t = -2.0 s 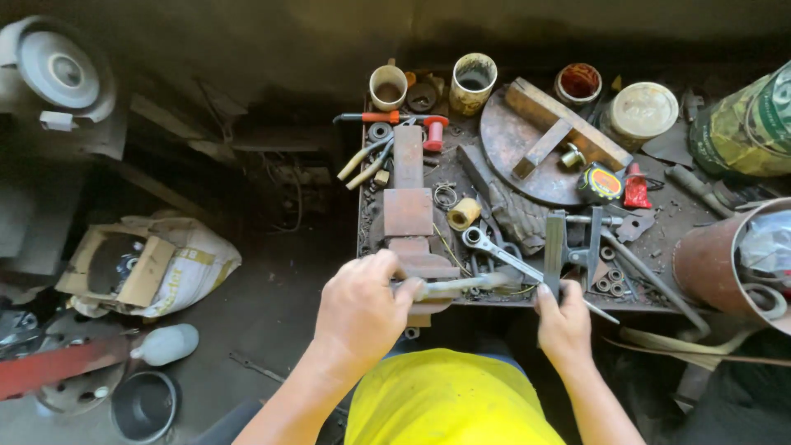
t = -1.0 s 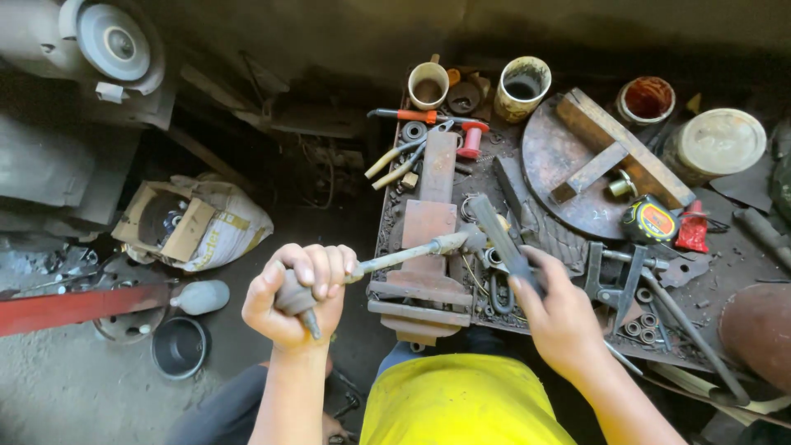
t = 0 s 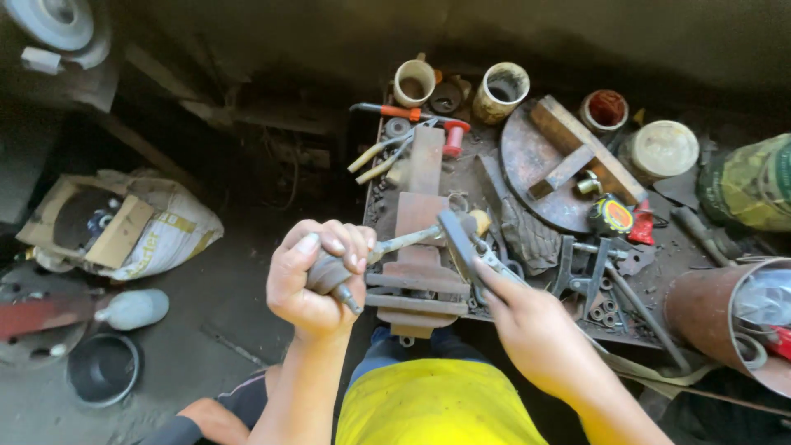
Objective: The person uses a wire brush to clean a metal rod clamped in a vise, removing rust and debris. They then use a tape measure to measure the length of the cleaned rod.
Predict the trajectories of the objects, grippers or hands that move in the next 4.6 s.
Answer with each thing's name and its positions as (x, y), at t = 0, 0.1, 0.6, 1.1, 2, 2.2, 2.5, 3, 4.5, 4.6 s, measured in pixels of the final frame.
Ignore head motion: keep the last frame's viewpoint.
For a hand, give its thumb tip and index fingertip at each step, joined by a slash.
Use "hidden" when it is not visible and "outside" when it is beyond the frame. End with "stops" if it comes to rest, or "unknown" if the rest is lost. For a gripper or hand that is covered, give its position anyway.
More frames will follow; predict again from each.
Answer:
metal tie rod with ball joints: (405, 241) (402, 235) (405, 236) (396, 232) (382, 228) (382, 232) (379, 233) (392, 239) (381, 258) (386, 258)
wire brush with dark handle: (463, 253) (440, 213) (468, 197) (472, 224) (433, 205) (463, 230) (458, 219) (439, 217) (446, 211) (470, 230)
left hand: (318, 243)/(341, 255) (315, 243)/(339, 254) (316, 237)/(336, 249) (292, 228)/(311, 235) (286, 225)/(303, 232) (283, 228)/(302, 236) (280, 231)/(296, 239) (292, 240)/(307, 251) (325, 282)/(346, 275) (324, 284)/(346, 277)
right hand: (482, 277)/(462, 249) (464, 249)/(447, 227) (488, 244)/(470, 210) (493, 266)/(475, 232) (464, 236)/(457, 221) (473, 238)/(460, 219) (480, 265)/(468, 234) (465, 240)/(459, 238) (463, 254)/(457, 222) (482, 286)/(475, 246)

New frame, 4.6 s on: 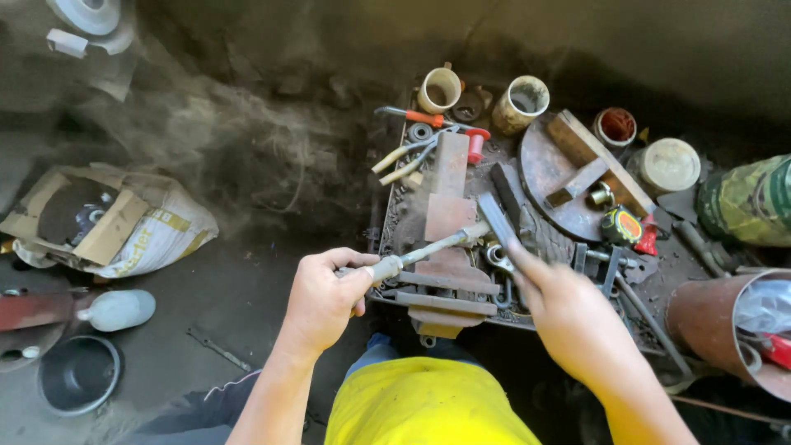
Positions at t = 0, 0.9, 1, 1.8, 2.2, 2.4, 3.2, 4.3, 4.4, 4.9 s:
metal tie rod with ball joints: (426, 251) (440, 263) (436, 257) (435, 258) (446, 255) (452, 245) (433, 239) (431, 246) (439, 240) (456, 257)
wire brush with dark handle: (502, 230) (471, 223) (499, 238) (485, 252) (514, 208) (536, 201) (524, 211) (484, 258) (475, 225) (520, 271)
left hand: (367, 273)/(384, 269) (397, 311)/(411, 287) (394, 313)/(408, 286) (396, 311)/(405, 287) (396, 293)/(398, 304) (411, 274)/(403, 292) (368, 241)/(358, 237) (380, 225)/(371, 233) (390, 228)/(379, 235) (436, 269)/(424, 265)
right hand: (514, 283)/(504, 246) (492, 256)/(479, 227) (524, 287)/(512, 250) (500, 285)/(491, 252) (502, 229)/(515, 219) (506, 225)/(520, 211) (521, 250)/(532, 221) (493, 302)/(493, 264) (489, 282)/(490, 245) (550, 311)/(537, 274)

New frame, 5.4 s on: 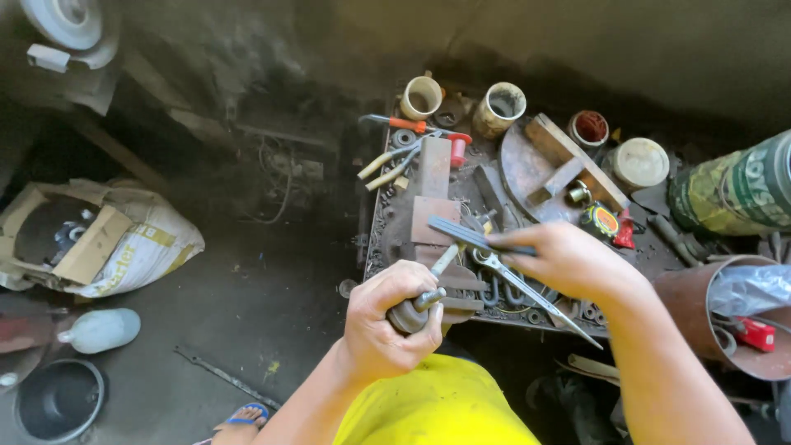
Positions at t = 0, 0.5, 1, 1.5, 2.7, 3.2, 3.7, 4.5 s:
metal tie rod with ball joints: (442, 262) (428, 252) (401, 253) (395, 252) (460, 291) (446, 310) (436, 327) (439, 294)
wire brush with dark handle: (476, 239) (484, 247) (459, 241) (466, 273) (608, 234) (594, 276) (600, 267) (495, 299)
left hand: (441, 305)/(431, 298) (384, 254)/(374, 253) (329, 235)/(327, 250) (291, 229)/(315, 240) (310, 275)/(343, 268) (532, 340)/(515, 326) (511, 359)/(498, 331) (430, 313)/(433, 344)
right hand: (510, 263)/(489, 248) (508, 280)/(492, 259) (471, 281)/(467, 250) (477, 315)/(478, 282) (570, 283)/(576, 272) (557, 341)/(561, 315) (564, 328)/(566, 312) (511, 328)/(515, 303)

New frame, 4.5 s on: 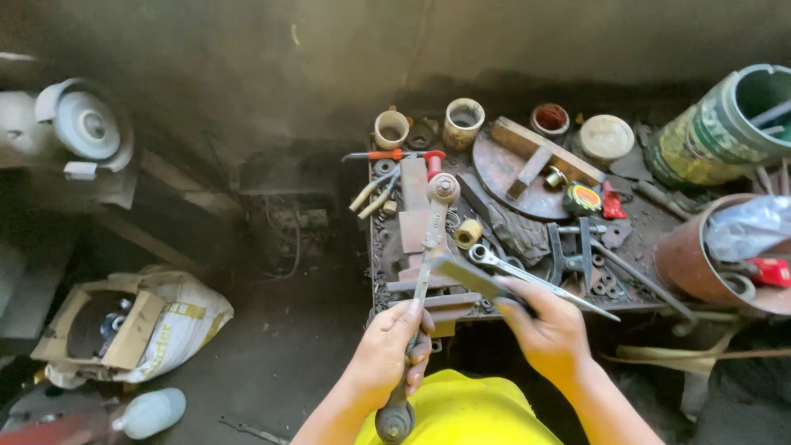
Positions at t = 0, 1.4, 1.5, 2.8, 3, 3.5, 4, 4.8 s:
metal tie rod with ball joints: (421, 284) (412, 270) (405, 265) (393, 257) (402, 269) (427, 261) (456, 266) (466, 302)
wire brush with dark handle: (480, 281) (442, 242) (417, 238) (459, 235) (424, 241) (474, 234) (475, 236) (629, 280)
left hand: (418, 303)/(427, 330) (404, 281)/(413, 317) (402, 278)/(413, 315) (400, 292)/(388, 309) (409, 294)/(395, 312) (428, 281)/(438, 302) (444, 285)/(459, 308) (459, 332)/(447, 342)
right hand: (500, 304)/(498, 280) (473, 250)/(474, 224) (457, 255)/(461, 227) (486, 251)/(486, 229) (463, 255)/(463, 232) (507, 247)/(504, 224) (513, 250)/(510, 232) (565, 289)/(584, 238)

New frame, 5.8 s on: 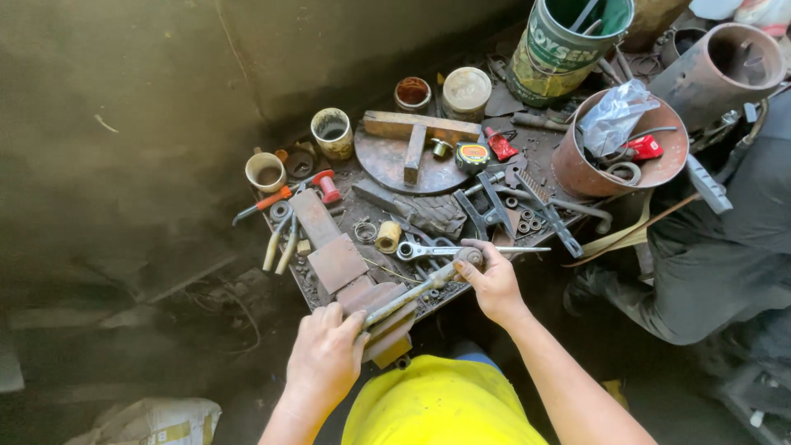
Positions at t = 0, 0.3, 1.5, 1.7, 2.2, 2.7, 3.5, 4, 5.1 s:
metal tie rod with ball joints: (398, 303) (392, 309) (364, 330) (362, 331) (374, 315) (383, 316) (395, 308) (382, 318) (389, 309)
yellow and black tape measure: (471, 157) (471, 157) (471, 157) (471, 157) (471, 157) (473, 155) (566, 236) (496, 339) (476, 272)
left hand: (365, 337)/(358, 325) (361, 348)/(341, 326) (352, 351)/(328, 340) (347, 346)/(320, 332) (364, 339)/(330, 317) (375, 335)/(341, 315) (356, 317)/(342, 313) (477, 336)/(468, 335) (356, 332)/(339, 339)
right hand: (457, 264)/(462, 245) (456, 257)/(452, 248) (513, 250)/(491, 231) (540, 251)/(528, 234) (503, 223)/(487, 196) (469, 171)/(491, 134) (590, 229)/(549, 226) (495, 361)/(463, 325) (450, 257)/(445, 261)

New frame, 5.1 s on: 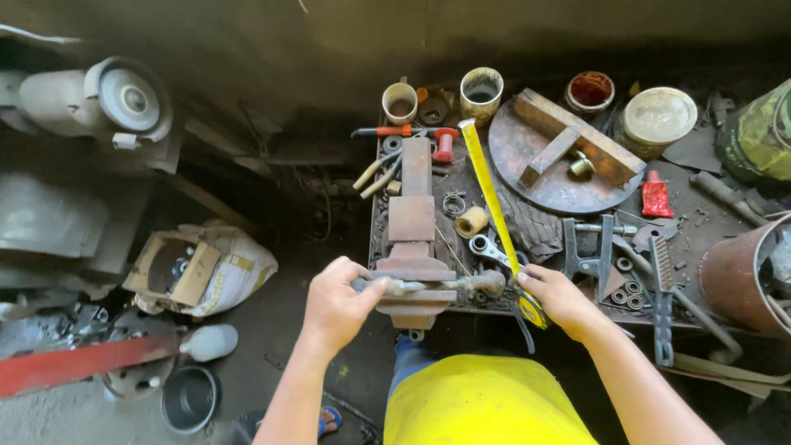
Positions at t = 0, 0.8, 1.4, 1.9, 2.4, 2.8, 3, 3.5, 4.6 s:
metal tie rod with ball joints: (426, 286) (406, 232) (395, 231) (405, 231) stops
yellow and black tape measure: (533, 307) (533, 255) (477, 217) (515, 217) (527, 220) (527, 217) (526, 217) (536, 218) (554, 226)
left hand: (387, 285)/(371, 281) (344, 212)/(347, 230) (310, 206)/(339, 206) (278, 195)/(290, 205) (304, 210)/(325, 215) (305, 210)/(330, 213) (305, 210)/(330, 212) (310, 210)/(335, 214) (310, 211)/(326, 219)
right hand: (516, 278)/(509, 278) (512, 250)/(515, 258) (466, 217)/(478, 225) (516, 219)/(523, 216) (539, 225)/(545, 221) (542, 225)/(548, 223) (542, 225)/(548, 223) (546, 229)/(551, 223) (543, 232)/(549, 234)

